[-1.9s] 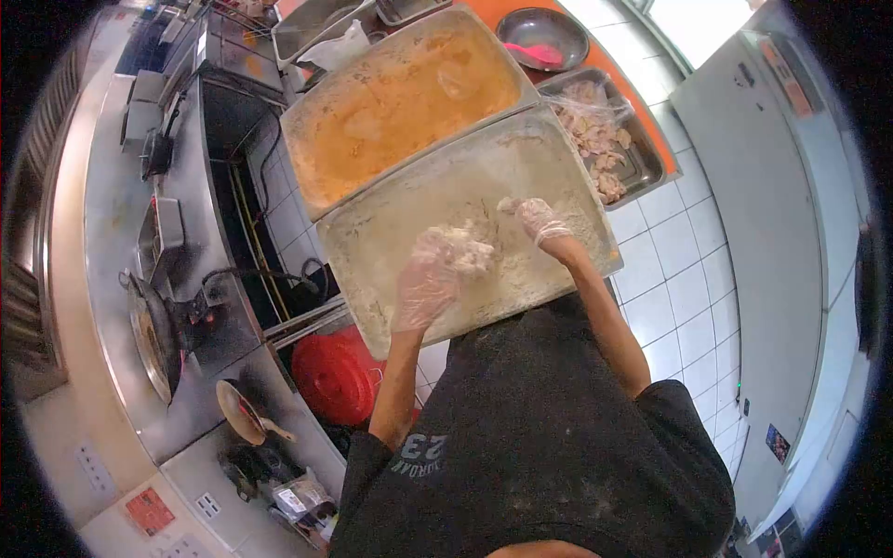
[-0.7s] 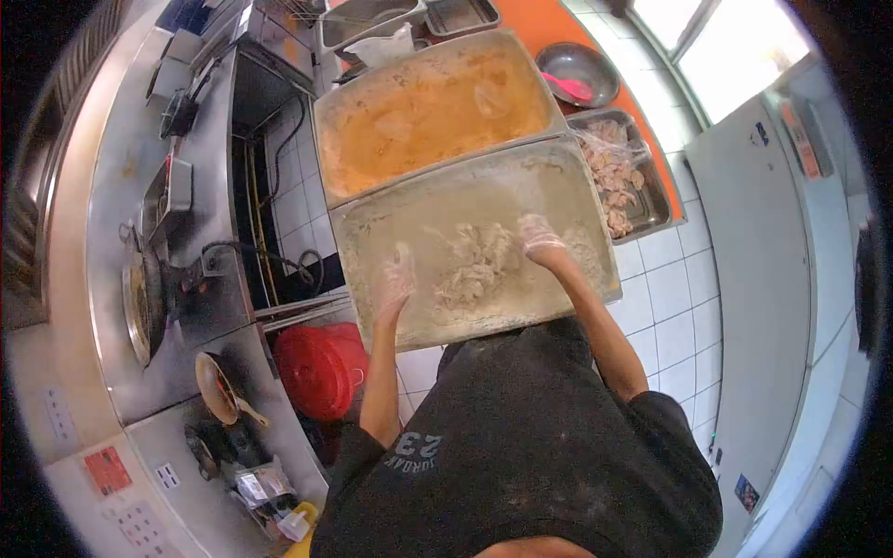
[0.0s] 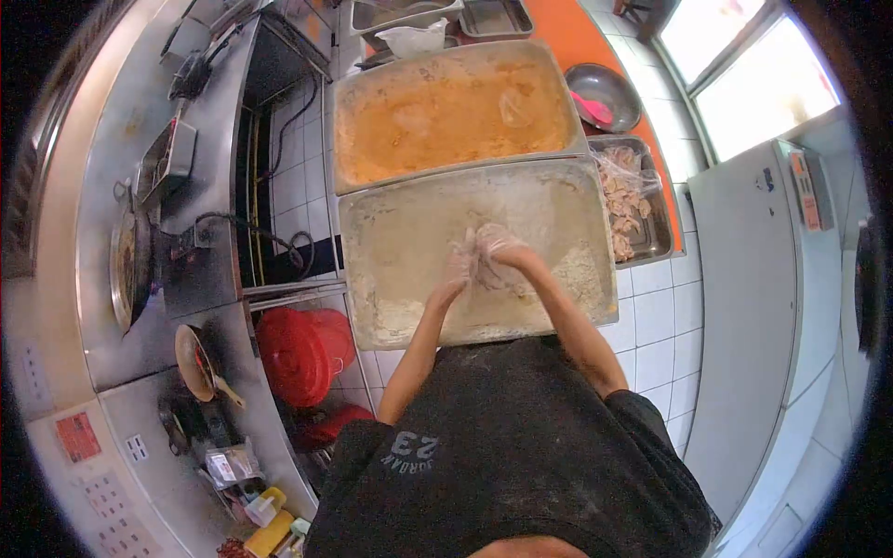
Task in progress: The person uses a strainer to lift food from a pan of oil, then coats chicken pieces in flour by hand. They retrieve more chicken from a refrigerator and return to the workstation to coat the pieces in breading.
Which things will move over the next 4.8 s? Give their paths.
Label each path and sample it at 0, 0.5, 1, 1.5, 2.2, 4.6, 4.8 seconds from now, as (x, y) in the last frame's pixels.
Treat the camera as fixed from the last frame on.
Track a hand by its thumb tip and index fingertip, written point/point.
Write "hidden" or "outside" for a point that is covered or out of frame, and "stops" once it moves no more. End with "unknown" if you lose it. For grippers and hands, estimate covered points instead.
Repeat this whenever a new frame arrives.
pile of floured chicken pieces: (488, 265) (487, 257) (482, 268) (490, 255) (479, 271) (479, 271) (474, 238)
left hand: (474, 251)/(475, 236) (471, 250)/(466, 245) (459, 267)/(461, 256) (478, 227)/(476, 232) (440, 265)/(440, 253) (429, 237)/(434, 228) (447, 220)/(451, 208)
right hand: (491, 243)/(489, 242) (486, 238)/(479, 234) (501, 272)/(494, 262) (492, 224)/(486, 214) (531, 237)/(524, 228) (489, 217)/(488, 208) (488, 220)/(477, 211)

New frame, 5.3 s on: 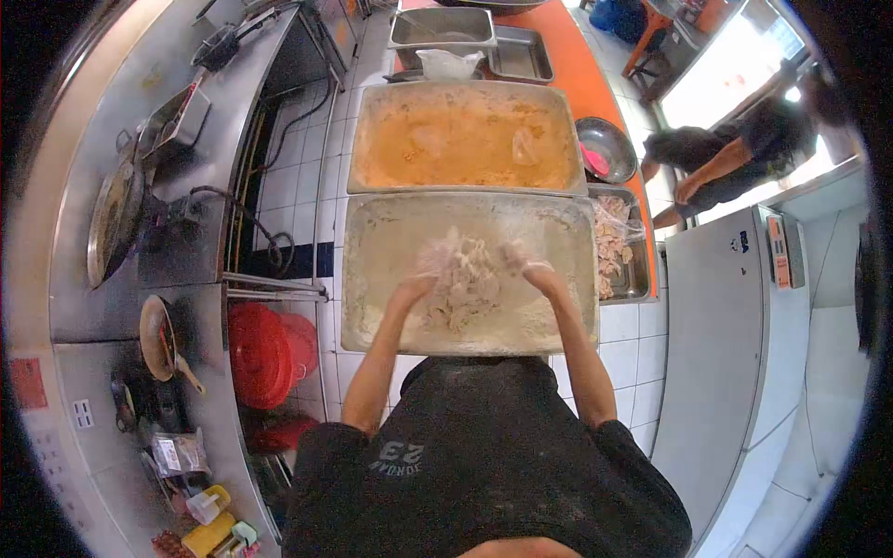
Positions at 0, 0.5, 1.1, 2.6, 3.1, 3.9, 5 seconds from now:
left hand: (443, 262)/(444, 250) (426, 295)/(429, 285) (495, 303)/(487, 289) (197, 202)/(206, 194) (346, 255)/(351, 232) (669, 342)/(676, 330) (647, 237)/(642, 242)
right hand: (511, 257)/(505, 251) (501, 278)/(494, 268) (482, 257)/(464, 259) (390, 272)/(404, 268) (382, 256)/(384, 253) (656, 361)/(657, 351) (769, 142)/(768, 141)

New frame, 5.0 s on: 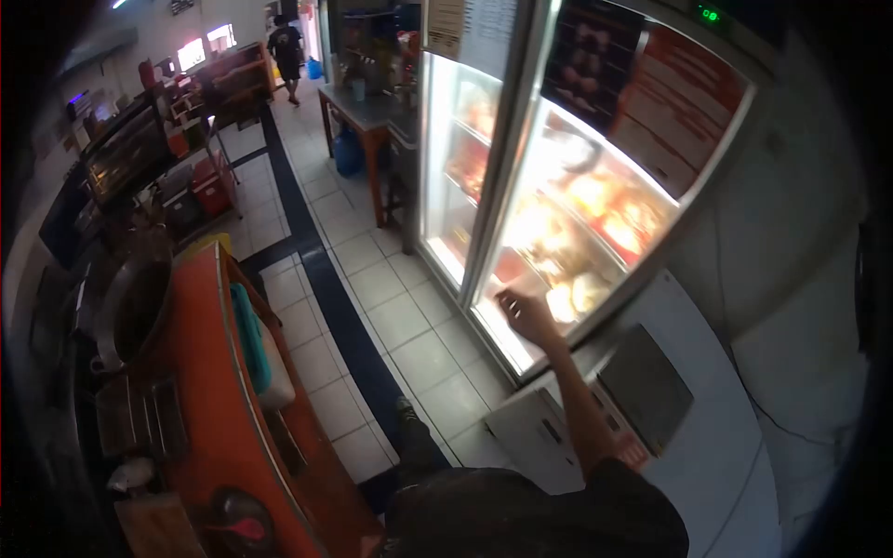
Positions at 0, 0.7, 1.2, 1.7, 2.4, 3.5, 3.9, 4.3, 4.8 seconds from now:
glass refrigerator door with chicken poster: (607, 188) (587, 138) (601, 146) (631, 258) stops
left hand: (382, 531)/(382, 534) (359, 204)/(361, 206) (464, 173)/(469, 175) (581, 179)/(584, 167) (581, 183)/(589, 169) (589, 169)/(587, 176) (595, 163)/(595, 173) (594, 166)/(596, 174) (590, 177)/(590, 177)
right hand: (505, 301)/(502, 298) (514, 118)/(515, 125) (489, 136)/(489, 144) (409, 333)/(408, 343) (522, 281)/(522, 286) (601, 177)/(609, 188) (590, 180)/(608, 189) (597, 184)/(602, 190) (601, 190)/(607, 190)

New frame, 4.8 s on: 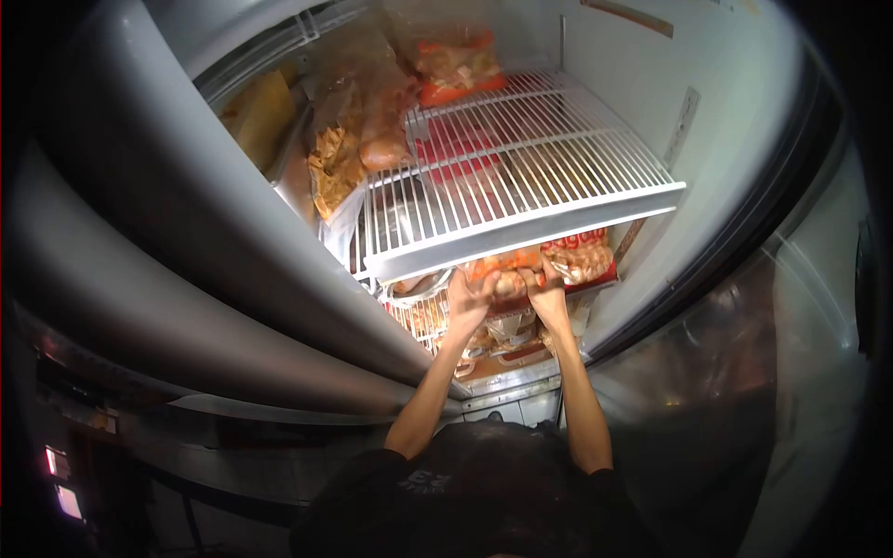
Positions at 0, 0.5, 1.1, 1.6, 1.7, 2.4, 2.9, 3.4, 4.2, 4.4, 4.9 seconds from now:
metal bowl covered with plastic wrap: (417, 286) (417, 286) (417, 286) (417, 286) (425, 288) (492, 482) outside outside outside hidden hidden
left hand: (496, 271)/(485, 261) (477, 260)/(476, 257) (506, 286)/(486, 263) (423, 275)/(451, 279) (434, 275)/(460, 280) (502, 513)/(506, 525) outside outside outside unknown
right hand: (525, 266)/(527, 254) (547, 272)/(549, 257) (538, 296)/(550, 274) (535, 321)/(536, 313) (535, 328)/(536, 321) (516, 439)/(504, 437) outside outside outside unknown

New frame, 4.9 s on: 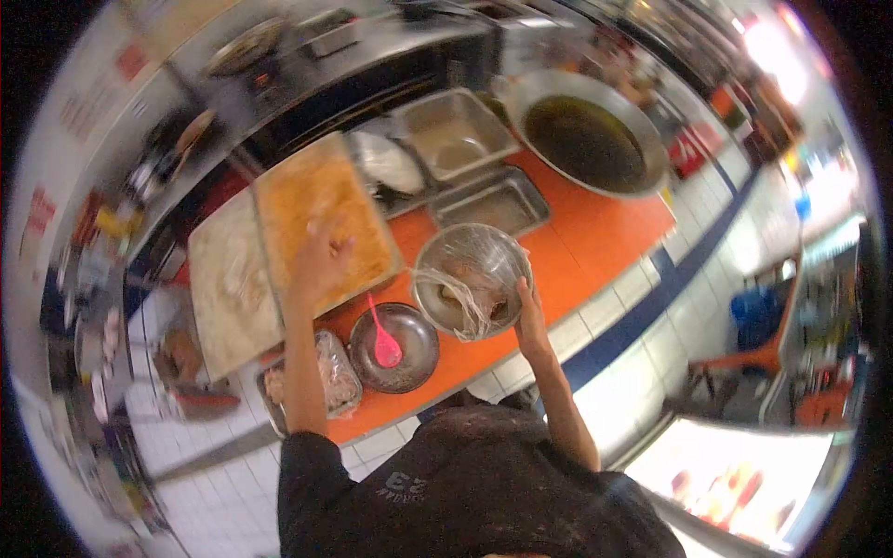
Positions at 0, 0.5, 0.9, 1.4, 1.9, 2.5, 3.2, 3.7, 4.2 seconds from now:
metal bowl covered with plastic wrap: (472, 282) (639, 404) (688, 432) (728, 444) outside outside hidden hidden hidden
left hand: (357, 236)/(351, 219) (634, 381)/(630, 386) (694, 409)/(688, 413) (737, 430)/(734, 428) outside outside (653, 350)/(646, 349) (516, 438)/(514, 434) (316, 360)/(318, 352)
right hand: (526, 277)/(520, 264) (695, 435)/(695, 425) (748, 556)/outside (736, 556)/(733, 557) outside outside (734, 522)/(733, 524) (598, 451)/(599, 443) (541, 426)/(545, 420)

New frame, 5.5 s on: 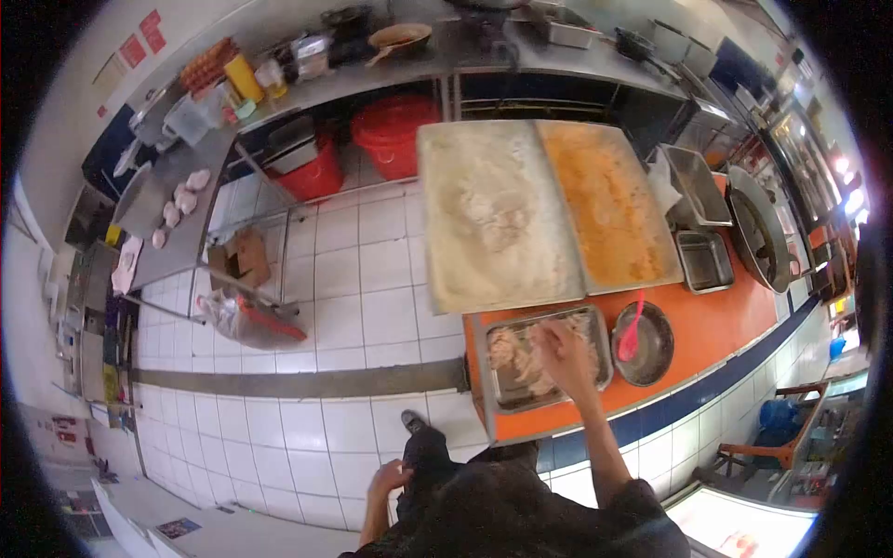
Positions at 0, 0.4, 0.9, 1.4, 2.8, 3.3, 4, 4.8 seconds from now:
clear plastic glove dusted with orange breading: hidden hidden hidden hidden (614, 103) (630, 118) (628, 102) (621, 101)
left hand: (409, 462)/(402, 458) (268, 359)/(269, 353) (292, 309)/(297, 314) (333, 178)/(335, 183) (590, 143)/(596, 150) (601, 150)/(600, 154) (601, 153)/(595, 162) (597, 161)/(590, 169)
right hand: (542, 335)/(542, 332) (310, 349)/(312, 344) (317, 174)/(321, 174) (404, 57)/(407, 57) (597, 151)/(596, 158) (604, 126)/(606, 127) (595, 143)/(594, 146) (597, 138)/(597, 143)

